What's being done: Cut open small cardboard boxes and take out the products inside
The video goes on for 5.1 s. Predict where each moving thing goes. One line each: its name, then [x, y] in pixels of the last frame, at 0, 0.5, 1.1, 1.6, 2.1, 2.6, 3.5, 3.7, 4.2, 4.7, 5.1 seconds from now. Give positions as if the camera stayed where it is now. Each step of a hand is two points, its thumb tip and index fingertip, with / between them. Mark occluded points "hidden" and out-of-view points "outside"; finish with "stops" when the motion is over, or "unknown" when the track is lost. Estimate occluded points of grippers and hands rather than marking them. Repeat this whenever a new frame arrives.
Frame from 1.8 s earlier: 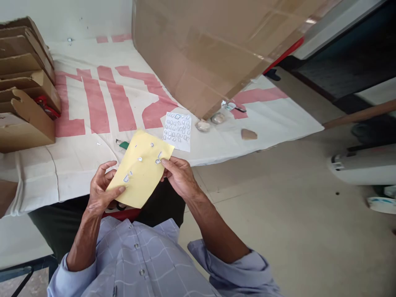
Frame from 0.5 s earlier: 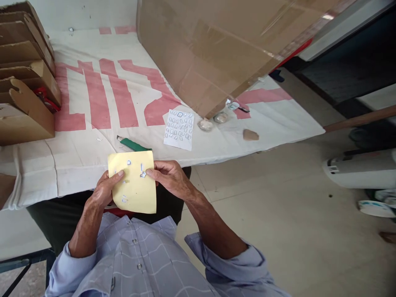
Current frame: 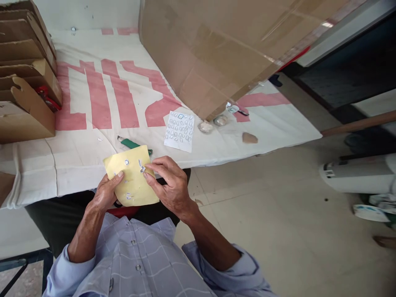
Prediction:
yellow sticker backing sheet: [131, 177] [133, 178] [130, 175] [132, 177] [133, 183] [132, 180] [133, 180] [136, 185] [135, 187] [135, 183] [126, 167]
small white sticker scraps: [142, 167] [145, 169] [142, 170] [143, 164] [143, 168] [150, 165] [138, 167] [145, 165] [143, 167] [141, 170] [135, 185]
right hand: [146, 171]/[141, 169] [149, 171]/[145, 176] [148, 173]/[147, 178] [143, 166]/[145, 166] [145, 168]/[144, 173] [149, 165]/[149, 170] [140, 165]/[141, 171] [145, 165]/[146, 171] [127, 183]/[126, 187] [140, 172]/[142, 176] [137, 184]/[136, 190]

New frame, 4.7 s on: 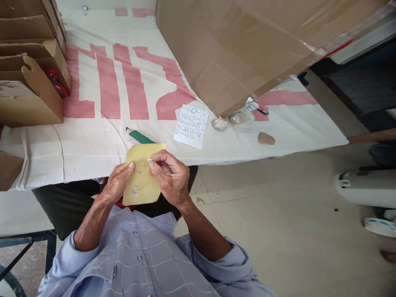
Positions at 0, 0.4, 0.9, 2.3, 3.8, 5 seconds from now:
yellow sticker backing sheet: [142, 174] [134, 157] [136, 153] [142, 154] [123, 150] hidden
small white sticker scraps: [150, 161] [142, 176] [137, 175] [138, 173] [157, 174] hidden
left hand: [136, 161]/[142, 169] [120, 146]/[132, 148] [124, 144]/[136, 145] [133, 147]/[140, 151] [109, 142]/[122, 139] unknown
right hand: [149, 163]/[150, 167] [145, 175]/[143, 181] [139, 177]/[137, 180] [142, 173]/[140, 181] [160, 177]/[157, 179] unknown

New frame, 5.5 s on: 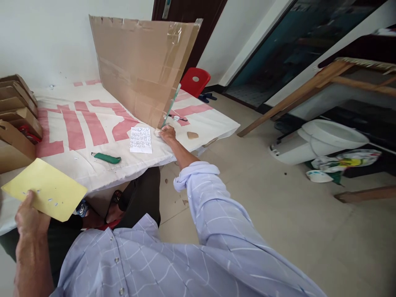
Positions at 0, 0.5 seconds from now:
left hand: [34, 186]/[32, 184] [30, 193]/[32, 190]

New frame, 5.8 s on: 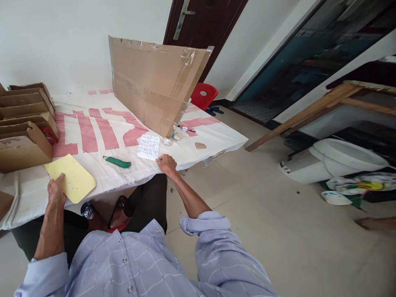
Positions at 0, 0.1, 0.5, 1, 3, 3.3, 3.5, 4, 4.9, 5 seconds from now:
yellow sticker backing sheet: [72, 177] [73, 175] [77, 175] hidden [109, 169] [106, 184] [111, 189] [118, 188] [130, 198] [130, 195]
small white outlined sticker: hidden hidden hidden hidden hidden hidden [119, 169] [117, 167] [130, 173] [134, 173]
small white outlined sticker: hidden hidden hidden hidden hidden hidden [115, 168] [114, 168] [126, 175] [130, 174]
left hand: [65, 174]/[62, 175] [69, 168]/[65, 170] [74, 166]/[69, 171] unknown
right hand: [158, 160]/[157, 161] [158, 161]/[158, 162] [159, 164]/[158, 164] [149, 158]/[151, 156] [159, 158]/[157, 158] [162, 158]/[160, 159] [164, 158]/[162, 159] [165, 160]/[164, 157] [138, 166]/[135, 174] [138, 171]/[136, 175]

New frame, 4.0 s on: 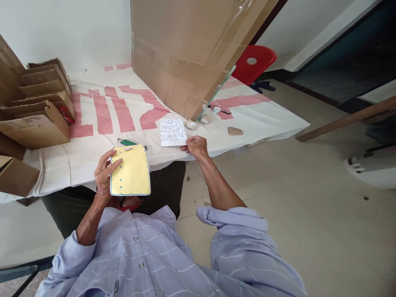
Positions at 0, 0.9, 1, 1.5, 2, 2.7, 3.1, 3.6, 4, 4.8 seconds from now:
yellow sticker backing sheet: [131, 171] [142, 182] [143, 178] [138, 180] [138, 180] [139, 185] [138, 184] [130, 178] [132, 171] [136, 167]
small white outlined sticker: [131, 149] [144, 156] [148, 156] [139, 165] [140, 167] [141, 171] [149, 163] [186, 146] [183, 139] [167, 141]
small white outlined sticker: [127, 150] [140, 157] [143, 157] [135, 168] [136, 170] [135, 171] [135, 173] [129, 168] [131, 163] [135, 162]
left hand: [119, 167]/[123, 162] [132, 184]/[139, 178] [126, 179]/[129, 170] [130, 169]/[131, 176] [133, 171]/[134, 177] unknown
right hand: [185, 144]/[184, 141] [154, 149]/[149, 158] [153, 154]/[150, 158] [149, 161]/[149, 157] [144, 169]/[141, 175] [145, 172]/[141, 177] [151, 162]/[152, 167] [187, 144]/[186, 148] [185, 140]/[182, 142] [169, 140]/[166, 147]

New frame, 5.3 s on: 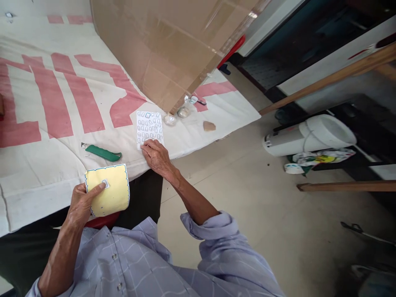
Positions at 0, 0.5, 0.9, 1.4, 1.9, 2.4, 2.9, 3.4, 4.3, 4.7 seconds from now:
yellow sticker backing sheet: [108, 191] [109, 196] [108, 196] [113, 200] [110, 201] [107, 210] [106, 255] outside outside outside
small white outlined sticker: [106, 183] [107, 185] [108, 187] [112, 187] [118, 183] [105, 200] [101, 228] outside [106, 284] [107, 267]
left hand: [107, 183]/[107, 184] [110, 188]/[105, 196] [109, 187]/[109, 192] [109, 189]/[109, 196] [103, 185]/[94, 169] [103, 197]/[103, 202] [98, 231]/[99, 226] outside/[102, 296] [104, 282]/[106, 280] [105, 271]/[105, 266]
right hand: [143, 148]/[139, 152] [112, 196]/[107, 192] [119, 193]/[111, 191] [117, 190]/[112, 194] [120, 181]/[122, 185] [107, 206]/[108, 207] [103, 243]/[108, 232] outside/[112, 283] outside/[110, 287] [104, 292]/[112, 261]

